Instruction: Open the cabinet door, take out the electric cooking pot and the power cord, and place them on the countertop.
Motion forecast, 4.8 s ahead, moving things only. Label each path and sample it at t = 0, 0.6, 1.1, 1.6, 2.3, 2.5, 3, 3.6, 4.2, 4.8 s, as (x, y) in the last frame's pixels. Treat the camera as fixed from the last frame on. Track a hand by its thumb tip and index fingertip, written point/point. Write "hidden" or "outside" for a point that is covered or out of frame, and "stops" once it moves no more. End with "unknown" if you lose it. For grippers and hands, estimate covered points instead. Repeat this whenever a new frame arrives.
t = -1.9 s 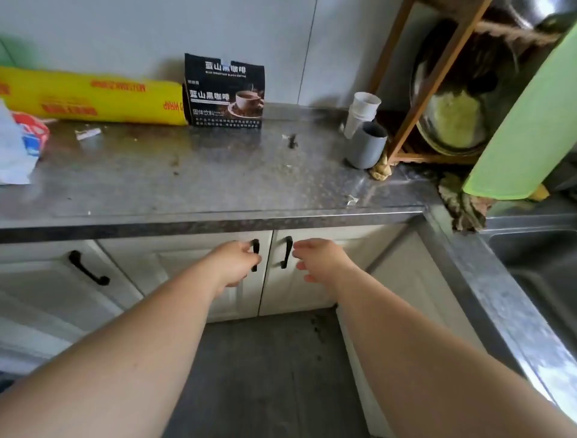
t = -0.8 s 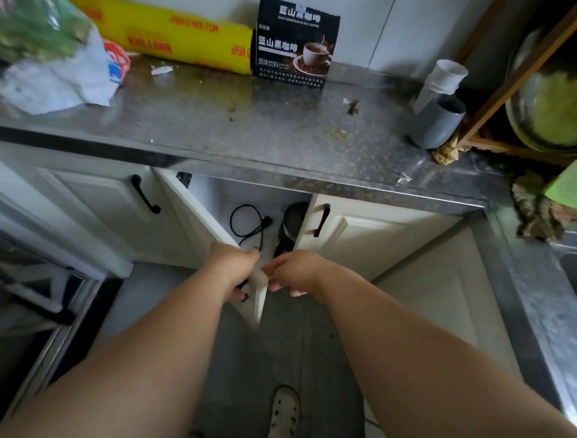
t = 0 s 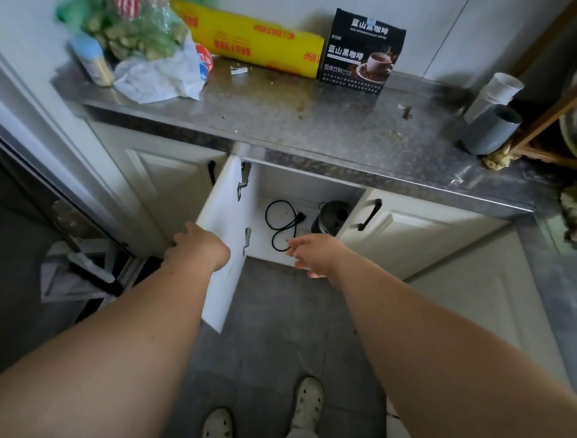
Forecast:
white cabinet door with black handle: (224, 230) (240, 220) stops
white cabinet door with black handle: (410, 235) (418, 231) (415, 243) (440, 285) (462, 303) (475, 334) stops
dark green electric cooking pot: (328, 228) (328, 228) (328, 228) (328, 228) (328, 228) (328, 228) (328, 228) (328, 228) (328, 228) (329, 240)
left hand: (217, 252)/(187, 230) (372, 208)/(353, 186) (369, 227)/(377, 230) (406, 301)/(432, 296) (385, 282)/(391, 279) (373, 276)/(379, 272) (329, 245)/(331, 237) (296, 227)/(297, 223) (289, 240)/(290, 233) (302, 241)/(293, 224)
right hand: (294, 252)/(287, 244) (381, 212)/(385, 201) (373, 237)/(384, 233) (428, 319)/(442, 314) (496, 349)/(490, 354) (467, 343)/(462, 351) (395, 258)/(393, 257) (332, 237)/(330, 241) (311, 234)/(319, 242) (317, 240)/(324, 241)

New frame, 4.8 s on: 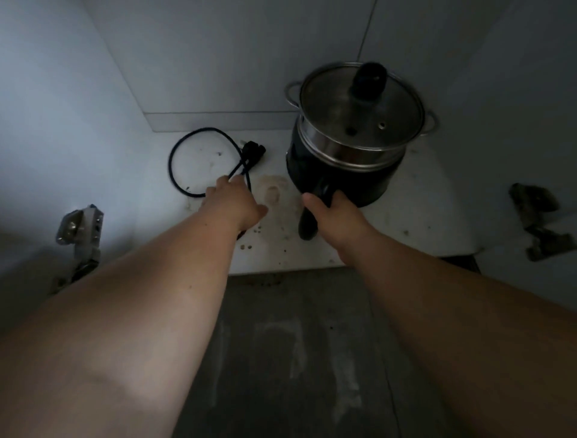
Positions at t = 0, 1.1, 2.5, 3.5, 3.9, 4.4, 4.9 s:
black power cord: (216, 172) (227, 217) hidden hidden hidden hidden hidden
left hand: (268, 206)/(235, 171) (247, 208)/(253, 208) unknown
right hand: (307, 188)/(323, 189) (326, 202)/(337, 199) unknown

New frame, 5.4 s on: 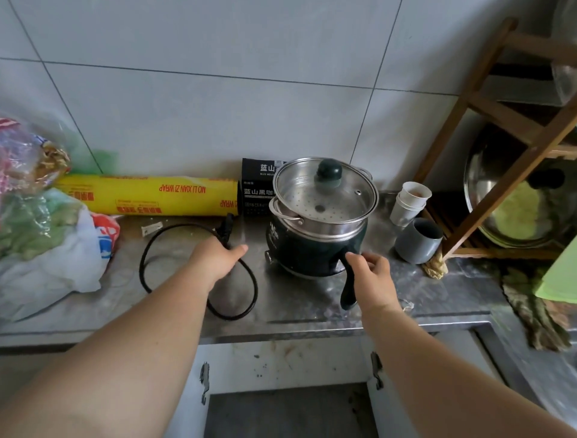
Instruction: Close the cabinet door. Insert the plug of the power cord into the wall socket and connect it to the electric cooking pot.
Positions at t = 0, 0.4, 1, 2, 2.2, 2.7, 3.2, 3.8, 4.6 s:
white cabinet door with black handle: (188, 411) (188, 411) outside (211, 368) (215, 359) (218, 357) (248, 368) (238, 372) (238, 372)
white cabinet door with black handle: (451, 357) (451, 357) (451, 357) outside outside outside (415, 383) (401, 373) (292, 362)
left hand: (245, 242)/(228, 251) (228, 252)/(222, 239) (149, 405)/(148, 406) (319, 409)/(323, 402) (349, 401)/(341, 383) (353, 411)/(339, 389) (284, 379)/(282, 375) (251, 371)/(250, 358) (190, 235)/(196, 231)
right hand: (350, 251)/(360, 253) (365, 282)/(377, 275) (243, 376)/(236, 384) (445, 406)/(457, 390) (493, 436)/(504, 416) (476, 416)/(477, 400) (356, 372)/(352, 368) (333, 350)/(329, 345) (229, 257)/(236, 240)

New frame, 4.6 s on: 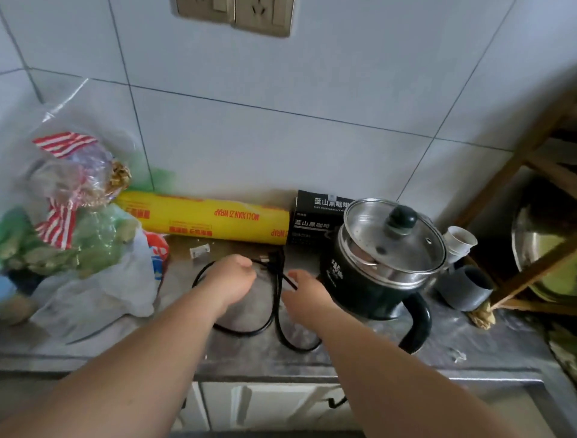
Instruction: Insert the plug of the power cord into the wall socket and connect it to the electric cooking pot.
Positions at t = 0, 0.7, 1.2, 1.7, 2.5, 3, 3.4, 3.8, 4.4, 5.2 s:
black power cord: (261, 307) (264, 303) (258, 314) (260, 306) (232, 298) (230, 224) (247, 185) (248, 186) (237, 179) (231, 168)
left hand: (251, 266)/(253, 260) (253, 248)/(253, 254) (250, 281)/(247, 285) (262, 251)/(271, 254) (248, 45)/(266, 86) outside/(249, 30) outside/(263, 26) (239, 7)/(260, 33) (249, 13)/(233, 55) (253, 6)/(241, 28)
right hand: (286, 291)/(289, 272) (285, 263)/(283, 274) (262, 285)/(274, 286) (257, 260)/(266, 255) (302, 112)/(306, 133) (312, 46)/(312, 69) (309, 48)/(313, 61) (314, 63)/(322, 74) (263, 42)/outside (277, 66)/(265, 50)

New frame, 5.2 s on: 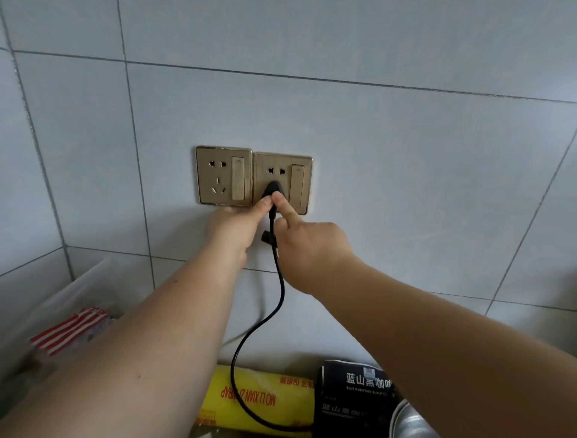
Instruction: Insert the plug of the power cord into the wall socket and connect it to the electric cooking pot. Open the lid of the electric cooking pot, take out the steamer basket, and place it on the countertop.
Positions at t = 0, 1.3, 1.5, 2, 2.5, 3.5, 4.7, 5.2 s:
black power cord: (234, 375) outside outside outside outside outside outside outside
glass lid with green knob: (413, 424) (413, 424) (413, 424) outside outside outside outside outside
left hand: (270, 192)/(260, 205) outside outside outside outside outside outside outside
right hand: (293, 245)/(282, 226) outside outside outside outside outside outside outside

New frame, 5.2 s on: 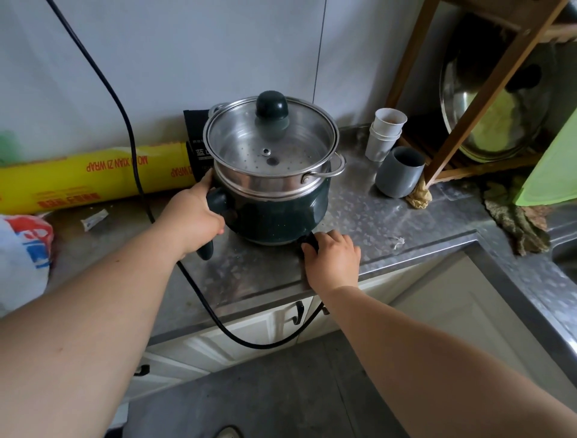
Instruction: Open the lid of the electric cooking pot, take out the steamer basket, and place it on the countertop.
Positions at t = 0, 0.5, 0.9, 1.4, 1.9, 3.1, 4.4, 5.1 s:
black power cord: (182, 266) (127, 161) stops
glass lid with green knob: (271, 134) (271, 134) (271, 134) (271, 134) (271, 134) (273, 39) (264, 165) (253, 158)
stainless steel steamer basket: (271, 164) (271, 164) (271, 164) (274, 167) (272, 168) (345, 96) (379, 96) (370, 164)
left hand: (220, 226)/(213, 162) (204, 200)/(181, 153) (202, 140)/(201, 112) (217, 123)/(208, 107) (221, 118)/(213, 104) outside (267, 146)/(270, 118) (273, 144)/(264, 99)
right hand: (307, 240)/(313, 243) (339, 232)/(335, 234) (349, 172)/(346, 163) (335, 171)/(323, 171) (335, 174)/(324, 169) (391, 131)/(384, 118) (415, 129)/(414, 121) (418, 196)/(411, 186)

